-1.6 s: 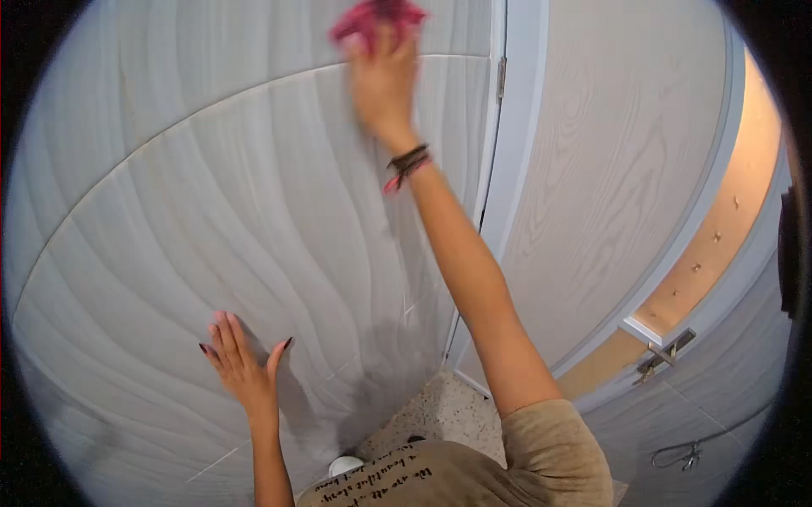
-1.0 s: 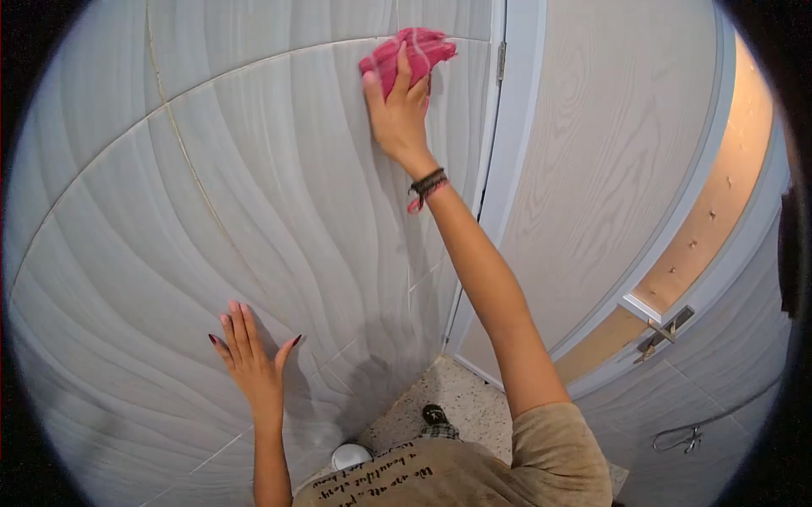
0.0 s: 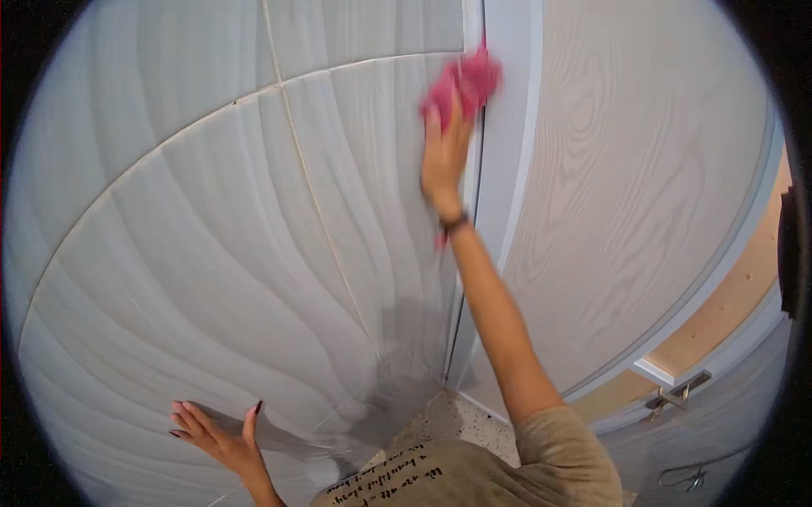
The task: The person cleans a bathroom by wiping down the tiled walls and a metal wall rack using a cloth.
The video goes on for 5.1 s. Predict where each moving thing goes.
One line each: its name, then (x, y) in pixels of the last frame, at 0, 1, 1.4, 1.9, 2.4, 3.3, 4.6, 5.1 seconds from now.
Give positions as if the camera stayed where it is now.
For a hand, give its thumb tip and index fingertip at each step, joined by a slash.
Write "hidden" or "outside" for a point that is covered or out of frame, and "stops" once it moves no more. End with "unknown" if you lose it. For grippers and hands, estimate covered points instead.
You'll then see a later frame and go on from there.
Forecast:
pink cleaning cloth: (462, 89) (457, 120) (440, 135) (432, 115) hidden hidden (143, 451) hidden
left hand: (249, 405)/(186, 403) (289, 369)/(230, 360) (289, 371)/(229, 363) (291, 377)/(230, 365) (298, 387)/(233, 370) (297, 377)/(226, 363) (190, 486)/(163, 476) (196, 505)/outside
right hand: (425, 115)/(448, 90) (420, 153)/(438, 122) (410, 169)/(421, 141) (386, 161)/(398, 127) outside unknown

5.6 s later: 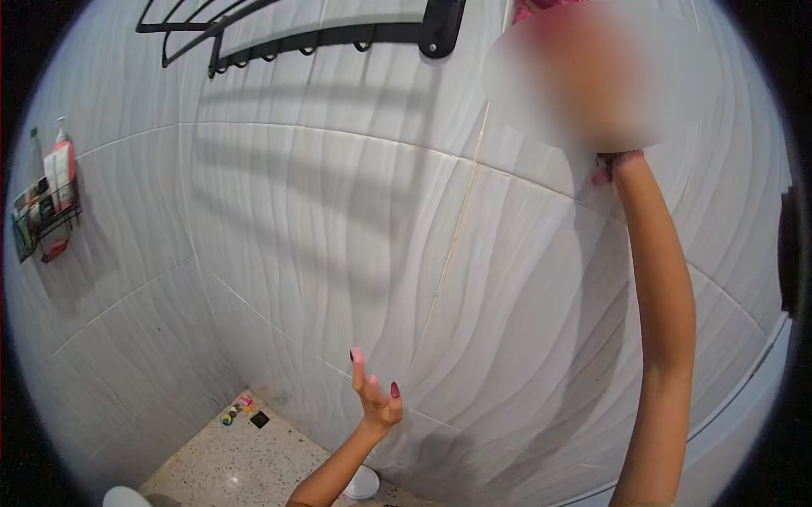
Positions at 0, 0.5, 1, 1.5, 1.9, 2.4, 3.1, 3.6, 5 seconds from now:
pink cleaning cloth: (556, 28) (519, 62) (487, 97) outside (383, 302) (460, 299) (510, 428) (498, 442) (619, 450)
left hand: (393, 386)/(371, 373) (371, 418)/(358, 404) (303, 382)/(290, 358) (262, 344)/(254, 315) (328, 356)/(337, 326) (394, 364)/(403, 340) (406, 380)/(419, 360) (409, 379)/(420, 357) (522, 422)/(540, 391)
right hand: (536, 47)/(541, 26) (526, 109)/(528, 83) (464, 119)/(470, 97) outside (372, 324)/(379, 304) (444, 311)/(477, 295) (493, 408)/(509, 408) (488, 429)/(505, 431) (610, 440)/(616, 444)

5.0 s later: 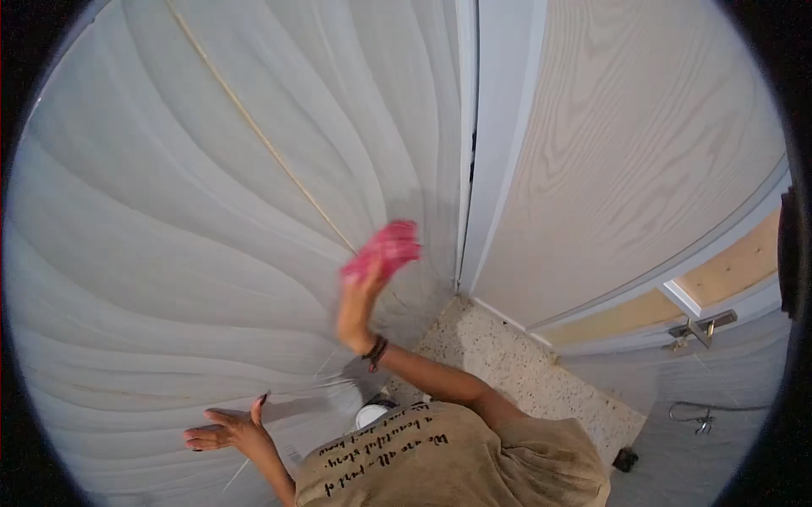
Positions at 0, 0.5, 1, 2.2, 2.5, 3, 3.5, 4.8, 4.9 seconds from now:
pink cleaning cloth: (384, 251) (428, 258) (442, 249) (466, 208) (421, 308) (354, 267) (240, 378) (222, 452) (167, 452)
left hand: (261, 397)/(204, 413) (261, 396)/(205, 414) (261, 397)/(203, 412) (256, 398)/(201, 415) (263, 392)/(201, 414) (233, 460)/(199, 465) (224, 478)/(201, 473) (231, 484)/(204, 483) (232, 484)/(204, 483)
right hand: (352, 267)/(374, 247) (416, 243)/(430, 238) (430, 239)/(440, 235) (444, 224)/(449, 217) (415, 298)/(421, 296) (315, 314)/(338, 287) (230, 409)/(244, 387) (214, 453)/(207, 438) (167, 455)/(159, 441)

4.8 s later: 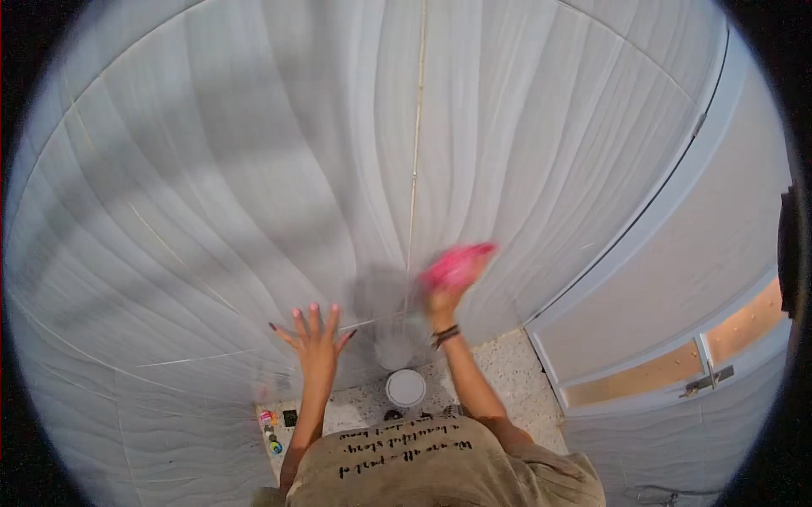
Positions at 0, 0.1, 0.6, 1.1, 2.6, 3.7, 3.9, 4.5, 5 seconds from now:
pink cleaning cloth: (457, 267) (514, 203) (527, 201) outside (384, 324) (471, 289) (376, 318) (489, 308) (525, 294)
left hand: (347, 332)/(338, 304) (351, 331)/(340, 303) (350, 312)/(344, 287) unknown
right hand: (435, 267)/(454, 246) (470, 213)/(496, 193) (479, 212)/(499, 195) (488, 19)/outside (367, 317)/(392, 303) (417, 296)/(437, 291) (380, 310)/(404, 295) (472, 302)/(485, 296) (517, 287)/(525, 286)

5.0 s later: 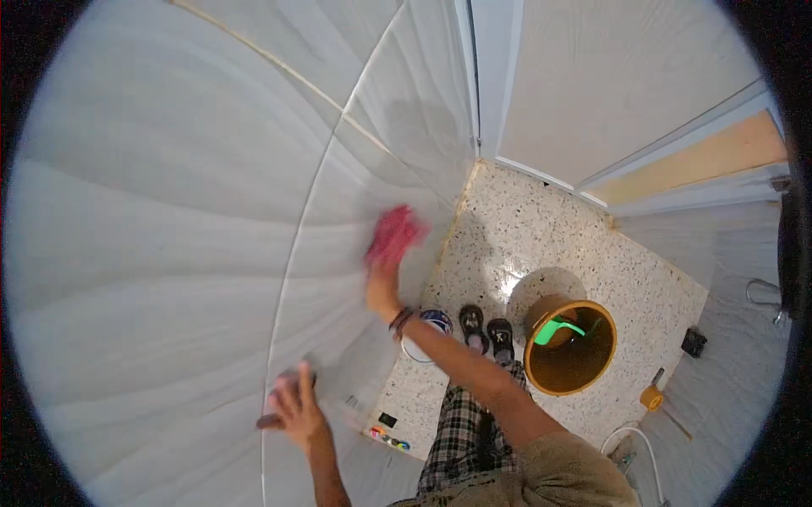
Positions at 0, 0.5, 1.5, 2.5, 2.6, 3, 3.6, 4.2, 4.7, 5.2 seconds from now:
pink cleaning cloth: (393, 237) (451, 112) (474, 118) (454, 156) (473, 149) (472, 143) (466, 182) (318, 168) (343, 131) (395, 242)
left hand: (294, 391)/(292, 371) (366, 303)/(365, 270) (406, 226)/(404, 201) (447, 204)/(446, 183) (453, 195)/(452, 175) (453, 181)/(457, 164) (453, 200)/(454, 181) (410, 228)/(393, 207) (344, 294)/(320, 272) (327, 384)/(306, 371)
right hand: (368, 249)/(383, 222) (414, 134)/(424, 116) (459, 123)/(459, 121) (453, 163)/(457, 154) (461, 162)/(464, 158) (457, 156)/(467, 150) (455, 174)/(458, 176) (306, 185)/(322, 93) (317, 102)/(336, 52) (342, 267)/(360, 238)

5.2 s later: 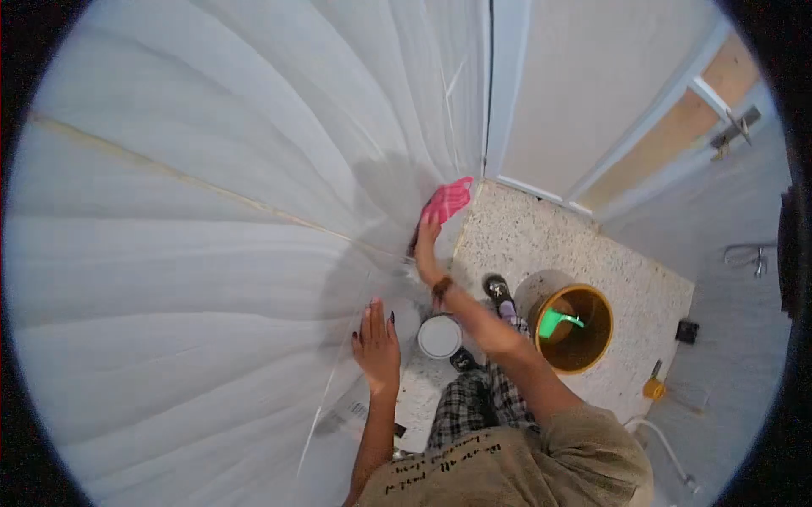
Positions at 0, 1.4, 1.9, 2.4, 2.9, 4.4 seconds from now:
pink cleaning cloth: (445, 203) (463, 205) (466, 203) (429, 272) (425, 296) (399, 286)
left hand: (388, 319)/(375, 299) (415, 319)/(404, 308) (429, 298)/(431, 282) (420, 329)/(407, 317) (391, 351)/(378, 340) (401, 366)/(376, 347)
right hand: (406, 218)/(417, 203) (448, 221)/(452, 211) (451, 223)/(455, 215) (416, 289)/(425, 277) (414, 300)/(424, 295) (390, 309)/(398, 292)

